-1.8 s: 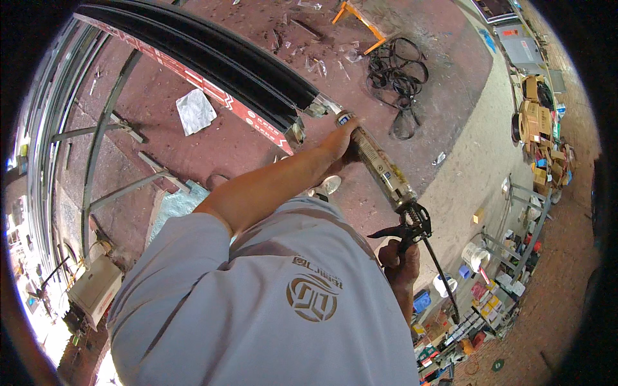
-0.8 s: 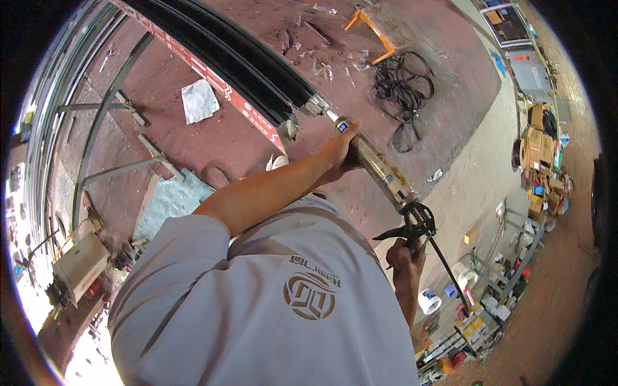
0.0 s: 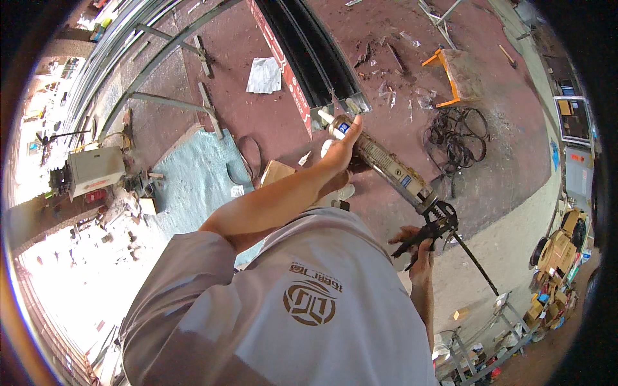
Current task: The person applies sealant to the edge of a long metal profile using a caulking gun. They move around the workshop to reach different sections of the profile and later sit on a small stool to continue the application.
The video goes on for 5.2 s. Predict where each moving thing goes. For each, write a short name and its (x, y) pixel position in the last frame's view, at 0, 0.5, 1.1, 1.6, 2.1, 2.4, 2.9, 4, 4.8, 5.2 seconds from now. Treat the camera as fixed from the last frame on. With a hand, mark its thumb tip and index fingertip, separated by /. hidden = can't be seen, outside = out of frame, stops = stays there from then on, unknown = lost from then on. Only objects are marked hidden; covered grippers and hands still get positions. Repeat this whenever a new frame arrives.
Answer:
caulking gun with sealant cartridge: (407, 180) (398, 179) (402, 172) (403, 174) (406, 175) (409, 175) (410, 174) (413, 173) (428, 171) (433, 158)
left hand: (357, 119)/(365, 142) (352, 107)/(361, 123) (355, 108)/(361, 128) (356, 110)/(364, 129) (359, 111)/(367, 129) (363, 111)/(369, 130) (365, 109)/(372, 130) (357, 99)/(367, 112) (346, 75)/(389, 90) (385, 114)/(408, 108)
right hand: (430, 242)/(403, 232) (409, 239)/(403, 222) (454, 247)/(414, 218) (454, 244)/(419, 221) (460, 245)/(418, 217) (457, 244)/(417, 219) (457, 250)/(422, 217) (435, 247)/(415, 232) (437, 258)/(411, 228) (425, 265)/(411, 234)

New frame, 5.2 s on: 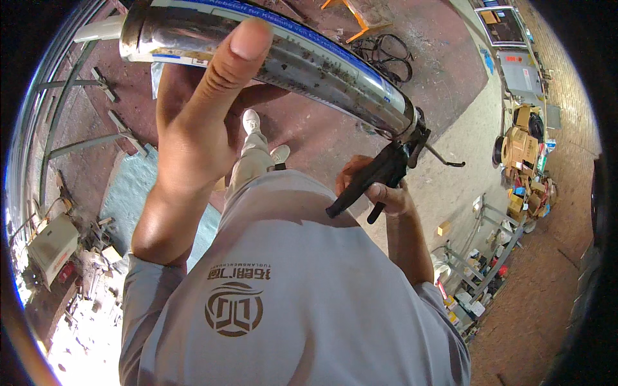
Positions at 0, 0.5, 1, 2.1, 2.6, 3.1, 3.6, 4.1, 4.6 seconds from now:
caulking gun with sealant cartridge: (323, 69) (312, 74) (279, 58) (195, 49) outside outside outside outside (368, 100)
left hand: (215, 38)/(257, 25) (191, 40)/(226, 29) (129, 52)/(205, 18) outside unknown
right hand: (373, 195)/(345, 167) (357, 192)/(335, 163) (333, 171)/(323, 149) (337, 163)/(374, 51) (394, 114)/(452, 23) (412, 151)/(457, 78) (384, 113)/(426, 71) (387, 108)/(407, 30) (380, 163)/(373, 135)

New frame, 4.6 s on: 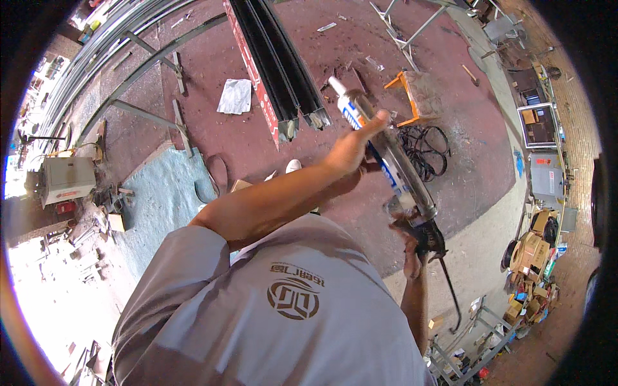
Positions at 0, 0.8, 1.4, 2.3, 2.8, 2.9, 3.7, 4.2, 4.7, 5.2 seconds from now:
caulking gun with sealant cartridge: (403, 179) (373, 189) (359, 186) (354, 184) (354, 184) (353, 184) (349, 184) (352, 184) (355, 185) (360, 183)
left hand: (383, 114)/(386, 133) (337, 138)/(350, 155) (318, 137)/(331, 148) (323, 138)/(326, 150) (322, 139)/(326, 150) (322, 140)/(326, 150) (318, 142)/(325, 151) (321, 141)/(328, 150) (325, 142)/(332, 148) (331, 139)/(337, 148)
right hand: (397, 234)/(398, 211) (397, 255)/(383, 232) (392, 248)/(378, 241) (385, 243)/(370, 241) (386, 244)/(366, 237) (387, 244)/(366, 239) (385, 242)/(364, 238) (380, 240)/(365, 242) (384, 242)/(368, 243) (390, 240)/(370, 242)

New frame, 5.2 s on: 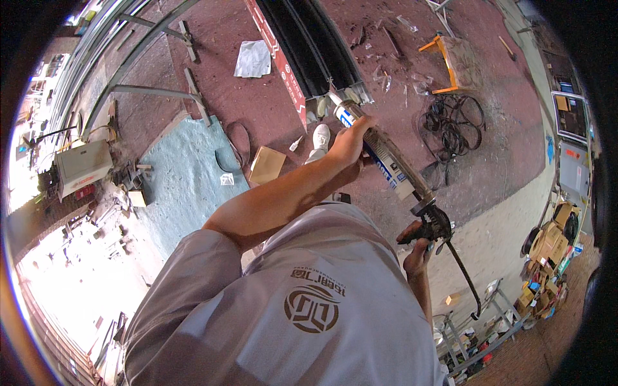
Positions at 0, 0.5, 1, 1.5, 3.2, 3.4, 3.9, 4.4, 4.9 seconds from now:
caulking gun with sealant cartridge: (402, 175) (402, 175) (398, 180) (395, 186) (390, 185) (392, 179) (389, 188) (385, 193) (384, 190)
left hand: (370, 120)/(376, 130) (372, 120)/(378, 132) (373, 128)/(375, 139) (367, 135)/(371, 145) (359, 135)/(366, 144) (360, 125)/(368, 135) (359, 136)/(367, 145) (355, 142)/(360, 149) (350, 138)/(360, 148)
right hand: (427, 244)/(405, 236) (426, 242)/(405, 234) (421, 243)/(408, 232) (418, 246)/(405, 237) (411, 248)/(401, 234) (413, 242)/(403, 229) (412, 246)/(401, 233) stops

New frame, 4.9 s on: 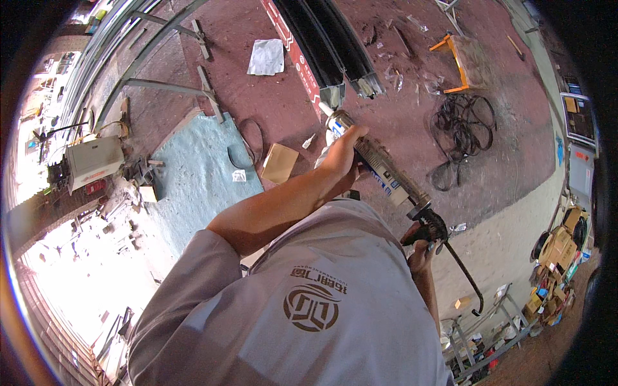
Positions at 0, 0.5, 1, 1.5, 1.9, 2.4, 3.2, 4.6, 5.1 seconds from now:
caulking gun with sealant cartridge: (397, 183) (398, 178) (395, 189) (394, 194) (395, 195) (399, 178) (386, 173) (372, 179) (374, 186)
left hand: (363, 130)/(373, 140) (362, 122)/(373, 132) (363, 137)/(370, 146) (361, 144)/(368, 154) (372, 141)/(377, 150) (394, 122)/(395, 136) (394, 120)/(393, 132) (374, 126)/(376, 139) (380, 135)/(379, 148)
right hand: (422, 244)/(410, 232) (423, 242)/(411, 227) (418, 246)/(407, 237) (416, 248)/(407, 241) (400, 253)/(396, 253) (400, 249)/(390, 235) (372, 244)/(365, 232) (364, 246)/(356, 235) (362, 248)/(355, 239)

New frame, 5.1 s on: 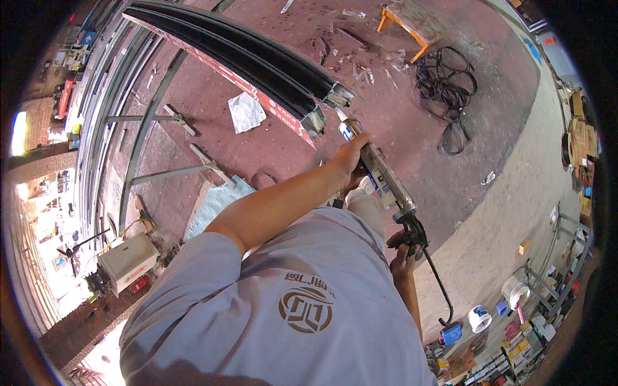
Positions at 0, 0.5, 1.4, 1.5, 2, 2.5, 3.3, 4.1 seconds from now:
caulking gun with sealant cartridge: (388, 183) (388, 184) (393, 180) (393, 180) (402, 174) (405, 174) (397, 167) (399, 176)
left hand: (371, 136)/(376, 147) (370, 135)/(376, 146) (376, 131)/(383, 143) (376, 131)/(383, 144) (387, 123)/(391, 135) (392, 126)/(394, 136) (379, 113)/(381, 124) (385, 126)/(389, 139)
right hand: (403, 244)/(394, 239) (401, 244)/(393, 239) (410, 242)/(400, 237) (410, 243)/(400, 237) (416, 239)/(405, 229) (420, 238)/(409, 230) (413, 235)/(402, 225) (413, 239)/(402, 232)

